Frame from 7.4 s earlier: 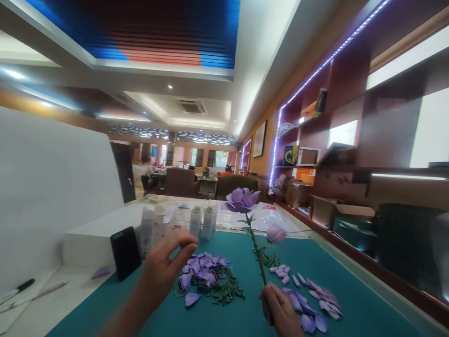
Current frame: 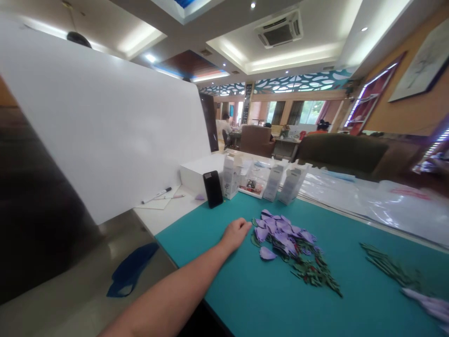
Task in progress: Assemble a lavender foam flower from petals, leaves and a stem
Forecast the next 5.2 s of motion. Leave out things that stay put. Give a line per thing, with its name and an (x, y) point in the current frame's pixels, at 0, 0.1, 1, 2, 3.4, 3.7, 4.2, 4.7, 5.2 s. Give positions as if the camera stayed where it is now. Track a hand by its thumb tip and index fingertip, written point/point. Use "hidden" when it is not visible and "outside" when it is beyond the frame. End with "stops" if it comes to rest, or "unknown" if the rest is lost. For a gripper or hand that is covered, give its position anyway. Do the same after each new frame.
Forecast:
small green stem piece: hidden hidden hidden hidden hidden (307, 233) (301, 234) (331, 237) (328, 241)
left hand: (250, 224)/(247, 233) (249, 223)/(247, 233) (267, 245)/(265, 229) (289, 209)/(283, 205) (304, 243)/(305, 247) (300, 234)/(306, 230) (302, 239)/(304, 231) (295, 231)/(297, 229) (297, 229)/(293, 226)

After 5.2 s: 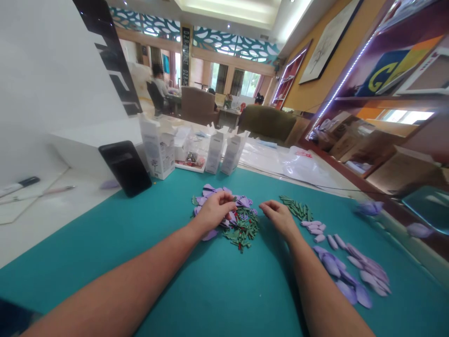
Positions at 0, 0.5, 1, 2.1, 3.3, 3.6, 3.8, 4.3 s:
small green stem piece: (262, 207) (249, 216) (248, 218) (243, 207) (239, 207) stops
left hand: (237, 205)/(234, 202) (236, 206)/(235, 202) (238, 209)/(237, 204) (239, 213)/(243, 210) (239, 212)/(243, 215) (239, 212)/(243, 216) stops
right hand: (260, 205)/(261, 211) (251, 217)/(250, 219) (252, 220)/(250, 222) (244, 204)/(244, 201) (241, 205)/(243, 209) stops

